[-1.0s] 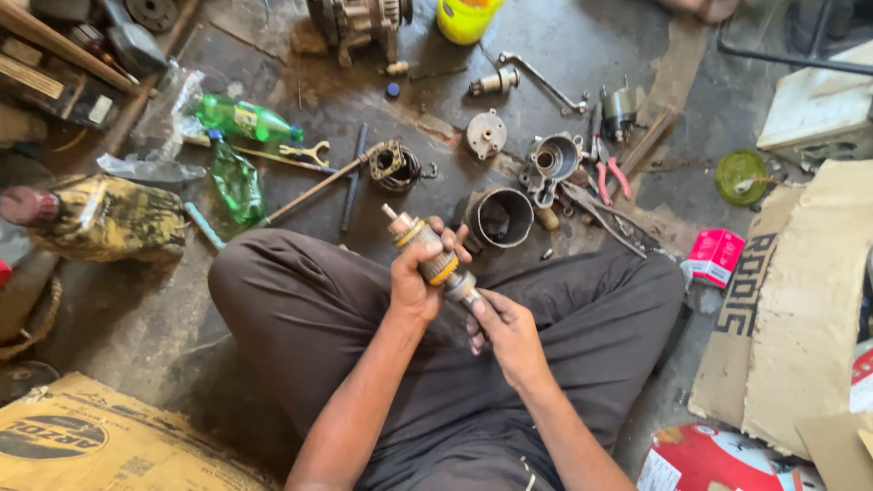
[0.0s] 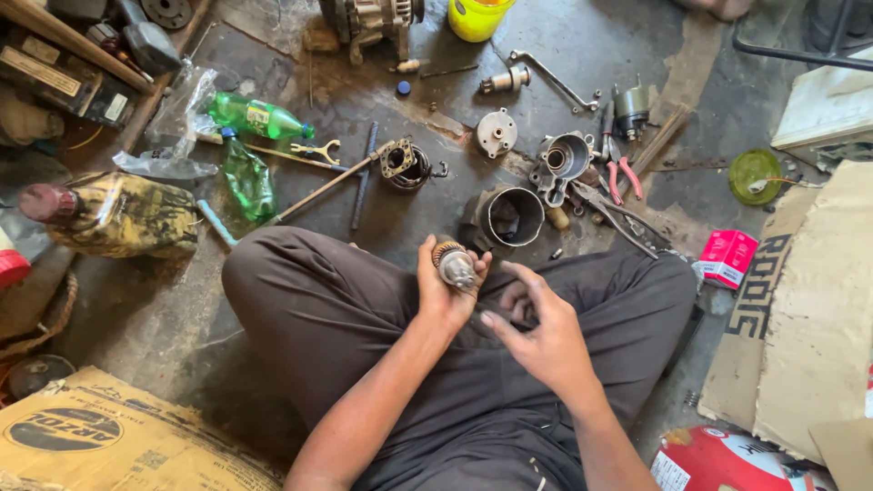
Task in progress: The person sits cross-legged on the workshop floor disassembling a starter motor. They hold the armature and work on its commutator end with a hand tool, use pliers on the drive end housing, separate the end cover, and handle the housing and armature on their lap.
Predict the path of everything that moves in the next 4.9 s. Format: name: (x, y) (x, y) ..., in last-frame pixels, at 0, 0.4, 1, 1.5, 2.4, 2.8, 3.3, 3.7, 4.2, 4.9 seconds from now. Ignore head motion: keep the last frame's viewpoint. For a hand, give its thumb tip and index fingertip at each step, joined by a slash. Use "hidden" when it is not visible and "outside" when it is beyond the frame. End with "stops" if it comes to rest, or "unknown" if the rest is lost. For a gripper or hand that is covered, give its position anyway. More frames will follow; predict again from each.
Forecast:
starter motor armature with pinion gear: (454, 265) (470, 271) (591, 271) (665, 263) (639, 338) (616, 348) (603, 319) (640, 234) (805, 82) (816, 26)
left hand: (426, 228)/(461, 245) (442, 240)/(476, 252) (549, 309)/(513, 244) (690, 284)/(681, 258) (697, 404)/(722, 341) (660, 397)/(650, 371) (682, 367)/(657, 349) (677, 290)/(639, 195) (264, 235)/(203, 243) (258, 225)/(250, 222)
right hand: (487, 322)/(505, 268) (463, 292)/(479, 256) (594, 274)/(619, 257) (716, 350)/(798, 300) (579, 321)/(611, 272) (575, 324)/(609, 269) (556, 354)/(574, 285) (609, 263)/(603, 230) (845, 56)/(781, 73) (838, 30)/(794, 8)

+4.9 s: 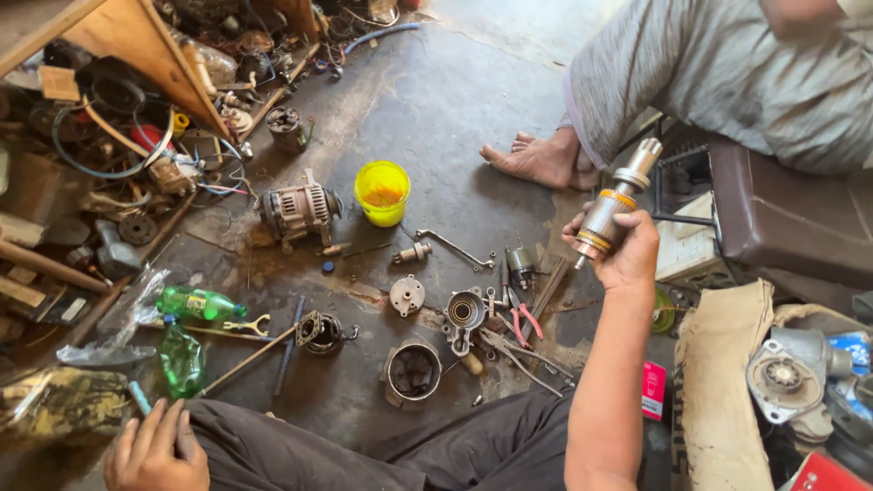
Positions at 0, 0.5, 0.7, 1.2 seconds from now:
starter motor armature with pinion gear: (612, 211) (623, 190) (627, 188) (629, 175)
right hand: (625, 214)/(596, 200) (625, 198)/(608, 185) (627, 194)/(614, 182) (642, 209)/(617, 177)

